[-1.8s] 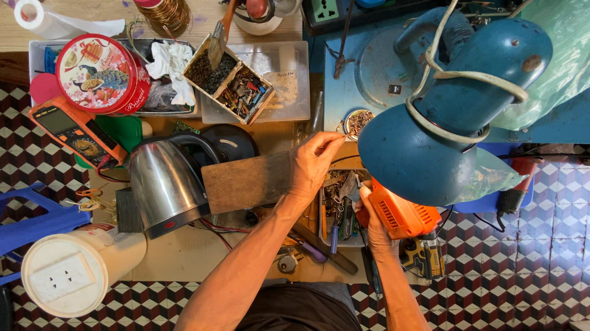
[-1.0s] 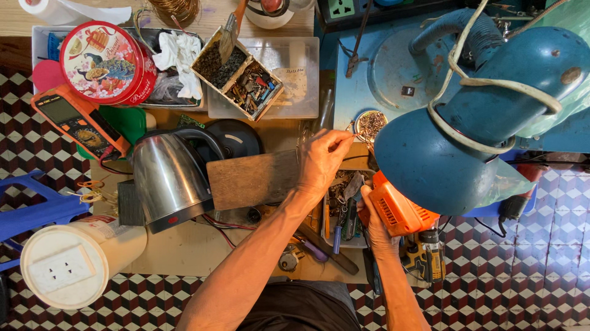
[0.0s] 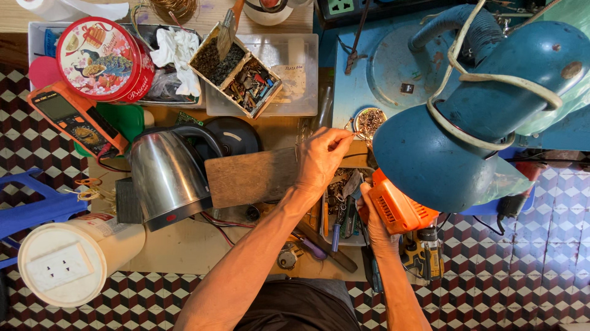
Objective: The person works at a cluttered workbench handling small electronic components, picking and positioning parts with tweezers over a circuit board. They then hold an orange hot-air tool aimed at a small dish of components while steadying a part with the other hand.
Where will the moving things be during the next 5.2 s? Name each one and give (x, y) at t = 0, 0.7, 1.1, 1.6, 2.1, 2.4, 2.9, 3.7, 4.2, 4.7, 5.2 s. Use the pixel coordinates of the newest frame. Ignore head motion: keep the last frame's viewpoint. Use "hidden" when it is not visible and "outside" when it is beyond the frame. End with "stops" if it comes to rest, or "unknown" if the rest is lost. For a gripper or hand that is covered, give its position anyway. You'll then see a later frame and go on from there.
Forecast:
orange soldering gun: (397, 206) (401, 203) (401, 203) (400, 202) (404, 201) (405, 205) (402, 204) (399, 207) (399, 207) (400, 208) (406, 215)

